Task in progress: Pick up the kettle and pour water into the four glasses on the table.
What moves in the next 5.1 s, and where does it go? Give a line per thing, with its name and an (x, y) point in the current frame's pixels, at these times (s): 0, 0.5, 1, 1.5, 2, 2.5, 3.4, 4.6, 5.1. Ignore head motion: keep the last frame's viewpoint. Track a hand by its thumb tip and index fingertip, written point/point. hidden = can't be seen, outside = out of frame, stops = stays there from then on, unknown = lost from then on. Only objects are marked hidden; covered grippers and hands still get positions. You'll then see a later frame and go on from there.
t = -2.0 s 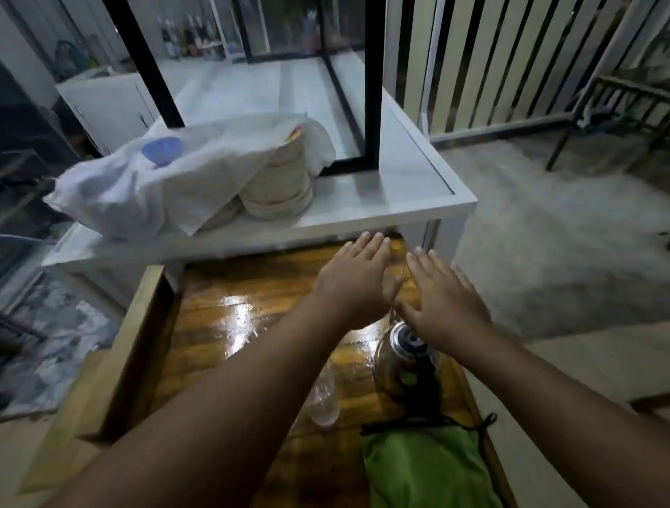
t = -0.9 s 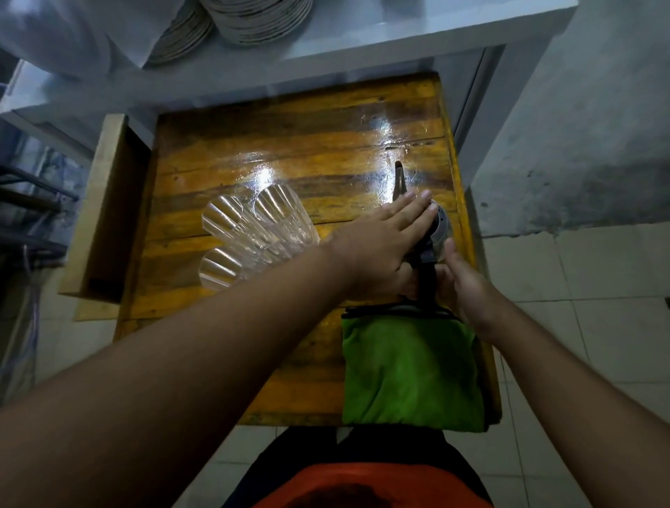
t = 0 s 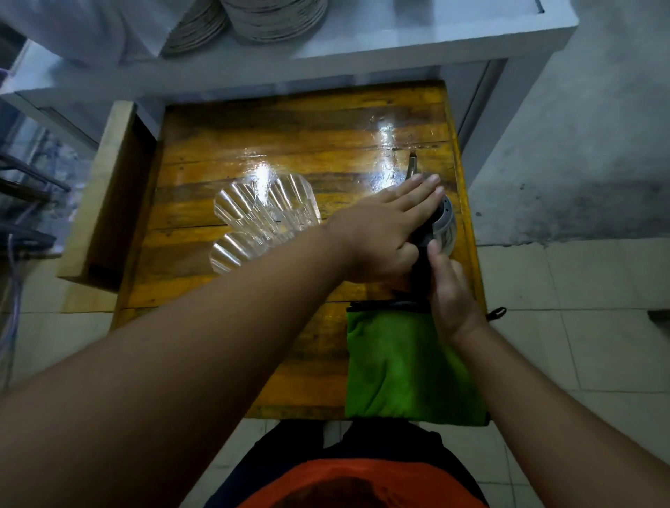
steel kettle with black handle: (431, 233) (401, 256) (264, 340) (234, 367) (226, 373) (201, 378) (194, 377) (191, 374) (188, 384)
left hand: (414, 239)/(438, 182) (354, 265)/(397, 180) (138, 389)/(199, 279) (131, 390)/(186, 302) (142, 358)/(198, 286) (122, 336)/(196, 280) (110, 340)/(186, 272) (95, 356)/(164, 271) (109, 375)/(171, 286)
right hand: (429, 241)/(389, 248) (401, 279)/(332, 325) (186, 398)/(201, 429) (119, 412)/(156, 462) (148, 379)/(143, 455) (109, 372)/(112, 449) (102, 344)/(74, 452) (70, 343)/(78, 449) (1, 414)/(83, 472)

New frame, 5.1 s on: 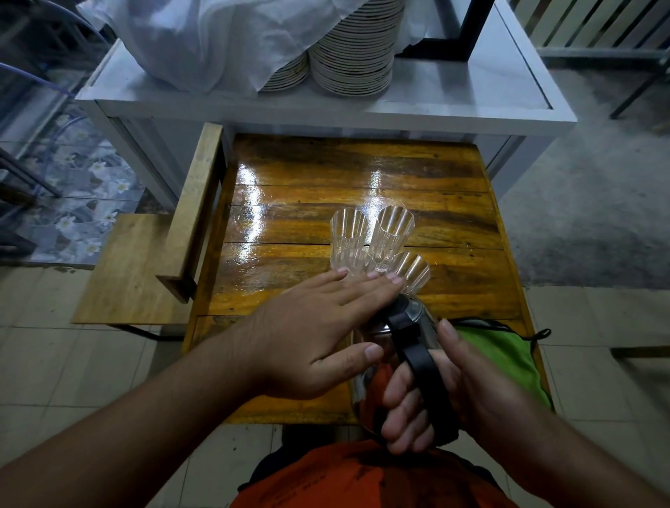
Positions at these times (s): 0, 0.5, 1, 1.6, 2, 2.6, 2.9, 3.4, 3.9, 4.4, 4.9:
steel kettle with black handle: (394, 359) (414, 358) (437, 351) (437, 351) (436, 329) (410, 302) (402, 288) (405, 276) (404, 260) (411, 255) (418, 260)
left hand: (378, 339)/(397, 275) (399, 358)/(412, 289) (417, 368)/(431, 291) (419, 367)/(434, 288) (421, 309)/(434, 238) (405, 274)/(412, 211) (391, 248)/(399, 199) (381, 220)/(398, 196) (377, 133)/(403, 191) (386, 127)/(407, 188) (393, 127)/(410, 189)
right hand: (450, 331)/(382, 411) (467, 352)/(408, 425) (481, 359)/(423, 428) (477, 361)/(427, 426) (479, 303)/(434, 385) (439, 250)/(421, 339) (425, 226)/(413, 311) (414, 208)/(407, 288) (412, 191)/(405, 267) (415, 184)/(407, 260) (418, 184)/(412, 262)

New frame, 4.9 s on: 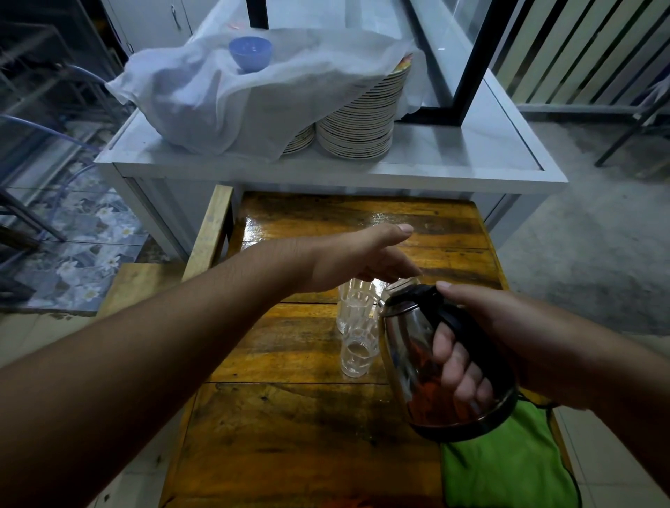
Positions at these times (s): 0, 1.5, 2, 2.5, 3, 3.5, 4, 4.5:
steel kettle with black handle: (438, 361) (466, 376) (493, 368) (524, 360) (535, 343) (528, 333) (526, 328) (524, 322)
left hand: (407, 226)/(422, 273) (459, 210)/(460, 283) (492, 194)/(489, 271) (493, 206)/(488, 268) (482, 215)/(473, 260) (468, 217)/(466, 257) (460, 215)/(461, 255) (459, 215)/(456, 252)
right hand: (433, 281)/(431, 363) (508, 351)/(503, 438) (550, 352)/(533, 428) (540, 297)/(543, 378) (518, 270)/(538, 340) (497, 261)/(524, 322) (491, 256)/(513, 313) (482, 251)/(506, 307)

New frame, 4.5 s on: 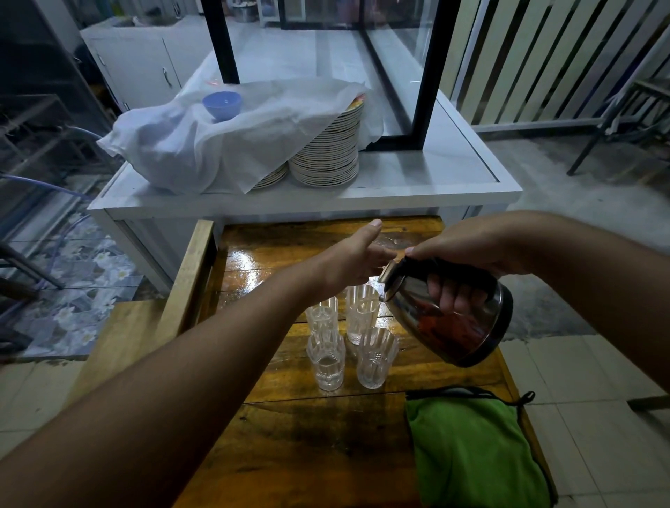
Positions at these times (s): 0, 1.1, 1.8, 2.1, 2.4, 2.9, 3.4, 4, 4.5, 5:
steel kettle with black handle: (446, 309) (449, 319) (440, 329) (460, 340) (478, 362) (474, 359) (466, 356) (459, 353) (459, 346) (456, 338)
left hand: (382, 222)/(397, 257) (396, 227)/(408, 260) (414, 232)/(425, 268) (423, 233)/(437, 280) (420, 255)/(438, 307) (390, 263)/(415, 302) (376, 264)/(400, 301) (367, 262)/(390, 303) (362, 261)/(385, 301) (356, 255)/(381, 295)
right hand: (407, 252)/(431, 297) (429, 261)/(448, 311) (469, 291)/(473, 346) (488, 297)/(502, 356) (483, 311)/(509, 369) (442, 300)/(482, 355) (416, 298)/(455, 345) (404, 304)/(443, 340) (397, 300)/(438, 333) (393, 294)/(432, 321)

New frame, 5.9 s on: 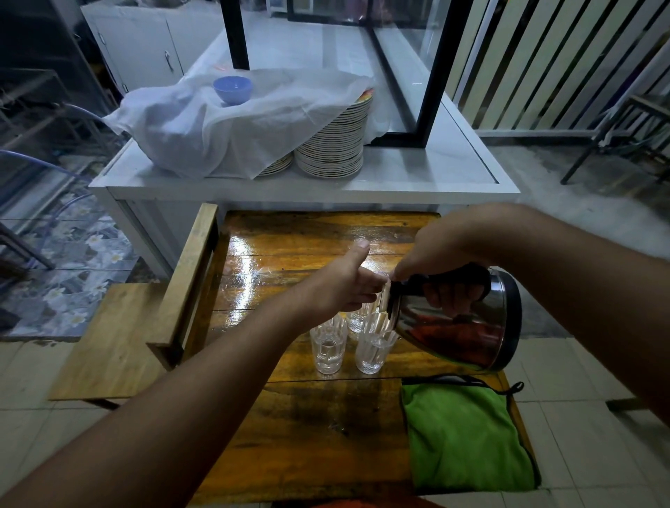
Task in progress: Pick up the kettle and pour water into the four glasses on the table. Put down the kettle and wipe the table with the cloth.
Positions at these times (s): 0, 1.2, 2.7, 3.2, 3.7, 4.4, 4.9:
steel kettle with black handle: (454, 316) (477, 320) (462, 314) stops
green cloth with black trim: (467, 435) (467, 435) (467, 435) (463, 415) (457, 415) (446, 406) (439, 432)
left hand: (365, 242)/(386, 283) (481, 233)/(468, 255) (428, 401)/(409, 363) (394, 415)/(372, 379) (390, 418)/(370, 381) (386, 423)/(369, 384) (353, 421)/(341, 386)
right hand: (397, 280)/(432, 305) (505, 269)/(510, 319) (475, 402)/(467, 392) (416, 412)/(422, 374) (415, 402)/(417, 372) (405, 399)/(410, 369) (392, 431)/(400, 395)

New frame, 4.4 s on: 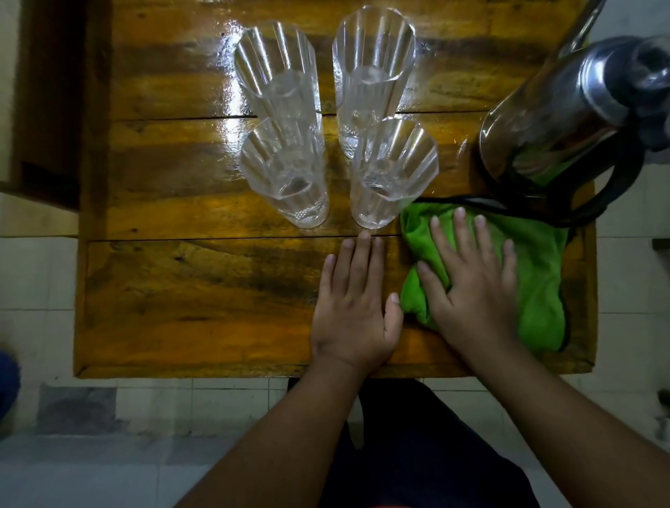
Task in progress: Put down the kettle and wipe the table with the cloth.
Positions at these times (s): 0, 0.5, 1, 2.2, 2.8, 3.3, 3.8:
green cloth with black trim: (485, 274) (464, 305) (421, 317) (375, 311) (331, 304) (311, 302) (304, 315)
left hand: (390, 294)/(370, 241) (339, 296)/(324, 246) (301, 292)/(284, 242) (286, 295)/(281, 243) (230, 288)/(217, 240) (222, 291)/(215, 242) (204, 296)/(203, 242)
right hand: (423, 266)/(438, 221) (398, 306)/(417, 258) (356, 317)/(379, 268) (312, 321)/(318, 270) (269, 305)/(281, 256) (256, 320)/(257, 267) (246, 333)/(244, 280)

